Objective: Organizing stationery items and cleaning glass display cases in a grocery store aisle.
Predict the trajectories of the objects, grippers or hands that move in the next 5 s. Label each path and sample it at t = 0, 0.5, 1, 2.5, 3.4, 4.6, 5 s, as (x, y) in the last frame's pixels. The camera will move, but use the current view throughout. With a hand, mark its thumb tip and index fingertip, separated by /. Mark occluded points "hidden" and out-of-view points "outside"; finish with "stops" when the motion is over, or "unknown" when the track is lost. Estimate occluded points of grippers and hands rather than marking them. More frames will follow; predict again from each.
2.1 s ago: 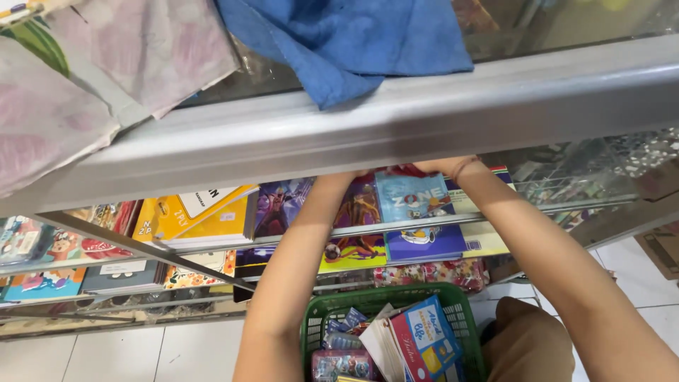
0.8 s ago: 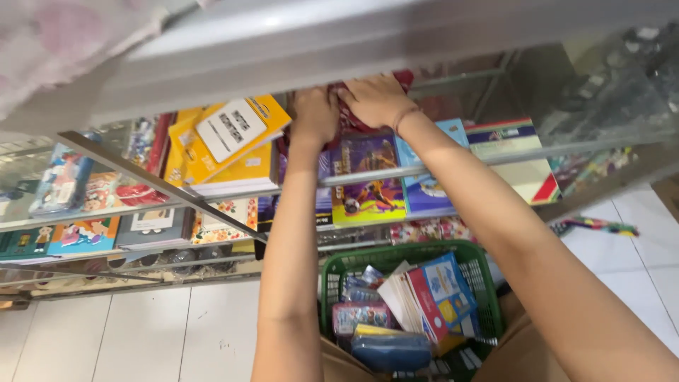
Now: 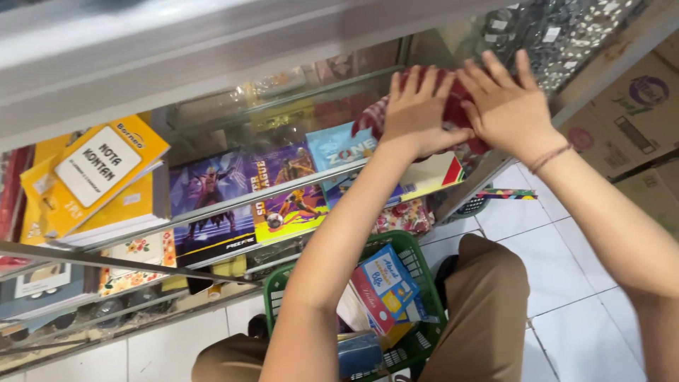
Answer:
red checked cloth: (446, 111) (456, 106) (294, 157) (452, 129) hidden hidden hidden
left hand: (467, 138)/(451, 71) (439, 114)/(448, 81) (279, 175)/(281, 144) (471, 147)/(467, 106) unknown
right hand: (469, 104)/(464, 69) (459, 152)/(458, 98) (320, 181)/(288, 157) (466, 155)/(474, 114) unknown

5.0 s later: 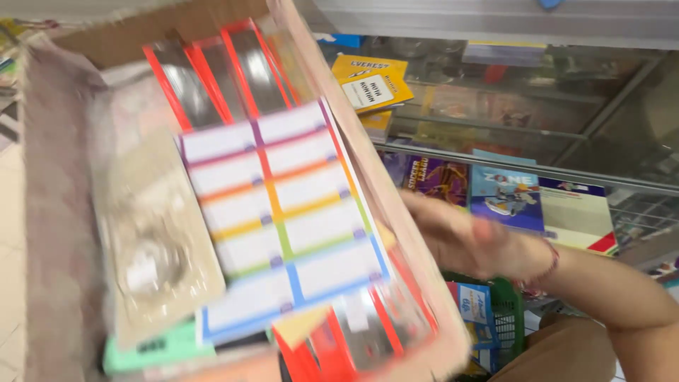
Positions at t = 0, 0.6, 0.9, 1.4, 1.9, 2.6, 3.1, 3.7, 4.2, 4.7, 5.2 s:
pink cardboard stationery box: (233, 202) (377, 254) (516, 220) (657, 152) (642, 121) (632, 113) (629, 117) (640, 123) (641, 147) stops
orange-yellow Borneo receipt book: (371, 92) (371, 92) (371, 92) (371, 92) (371, 92) (371, 92) (371, 92) (371, 92) (371, 92) (371, 92) (342, 98)
stack of yellow Exclusive receipt books: (327, 105) (327, 105) (327, 105) (327, 105) (327, 105) (327, 105) (327, 105) (327, 105) (327, 105) (327, 105) (358, 105)
right hand: (485, 222)/(360, 195) outside/(479, 286) outside/(621, 281) outside outside outside outside outside (656, 236)/outside (453, 224)/(455, 210) (395, 149)/(395, 135)

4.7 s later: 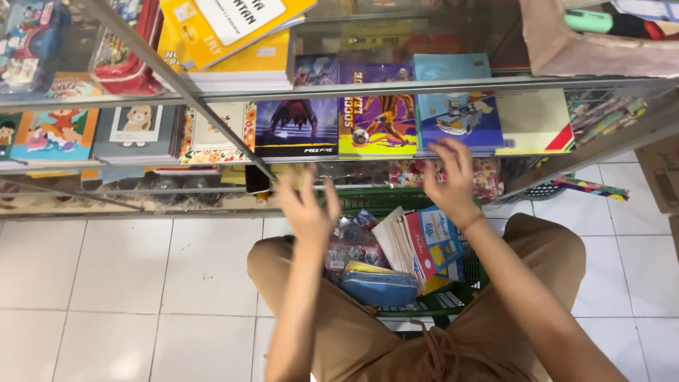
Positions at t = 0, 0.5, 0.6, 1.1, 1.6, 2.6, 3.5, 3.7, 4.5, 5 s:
orange-yellow Borneo receipt book: (242, 13) (263, 16) (267, 15) (275, 5) (303, 13) (373, 228) (372, 252) (385, 259) (442, 62) (439, 4)
stack of yellow Exclusive receipt books: (193, 37) (291, 24) (291, 25) (293, 22) (295, 58) (435, 207) (439, 218) (455, 224) (547, 16) outside
left hand: (324, 180)/(308, 167) (274, 38)/(241, 11) (276, 48)/(246, 23) (287, 36)/(253, 13) (327, 59)/outside (360, 240)/(325, 207) (367, 265)/(348, 233) (382, 273)/(362, 241) (416, 74)/(397, 41) (419, 7)/outside
right hand: (431, 163)/(433, 147) (352, 84)/(349, 64) (349, 87)/(346, 67) (354, 87)/(351, 71) (340, 93)/(330, 75) (422, 261)/(413, 221) (442, 264)/(450, 214) (450, 247)/(445, 214) (524, 55)/(537, 8) outside

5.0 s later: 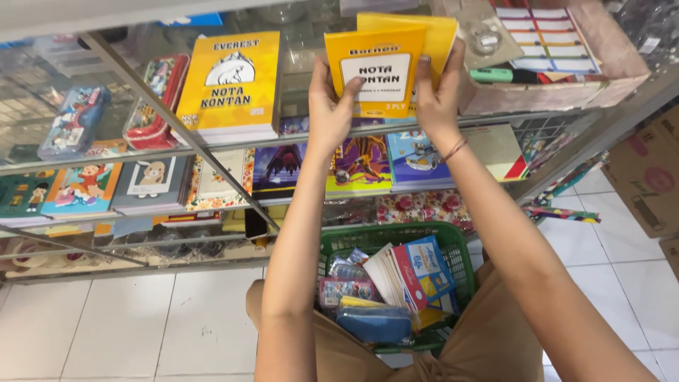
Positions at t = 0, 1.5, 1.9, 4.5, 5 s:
orange-yellow Borneo receipt book: (375, 74) hidden hidden hidden outside
stack of yellow Exclusive receipt books: (430, 48) (463, 258) (449, 267) hidden hidden
right hand: (422, 59)/(438, 35) (414, 223)/(404, 230) (410, 250)/(397, 255) unknown

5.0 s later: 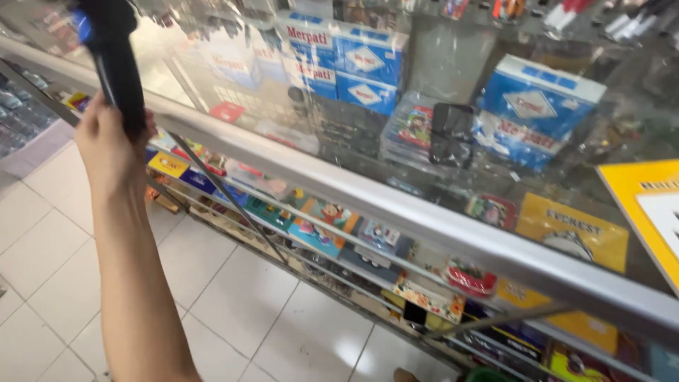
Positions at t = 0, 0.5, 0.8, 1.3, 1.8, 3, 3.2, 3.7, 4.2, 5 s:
black barcode scanner: (111, 53) outside outside outside outside (646, 305) stops
left hand: (111, 105)/(123, 95) outside outside outside outside outside outside outside outside outside

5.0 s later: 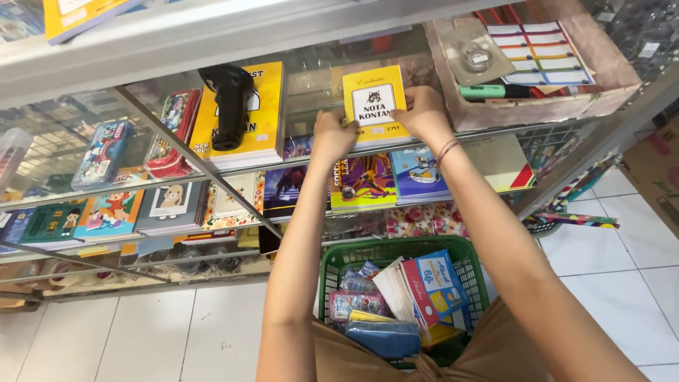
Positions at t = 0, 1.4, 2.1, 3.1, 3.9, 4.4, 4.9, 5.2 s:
orange-yellow Borneo receipt book: (85, 15) outside (344, 179) (309, 104) (315, 112) stops
left hand: (356, 124)/(351, 116) outside (340, 241)/(354, 229) (286, 116)/(274, 104) (301, 133)/(280, 113) (337, 143)/(313, 121) (330, 142)/(313, 120) (330, 142)/(314, 120)
right hand: (390, 114)/(393, 104) (399, 107)/(414, 84) (406, 179)/(367, 163) (386, 143)/(401, 92) (388, 131)/(398, 101) (388, 138)/(399, 104) (387, 138)/(397, 109) (388, 138)/(398, 110)

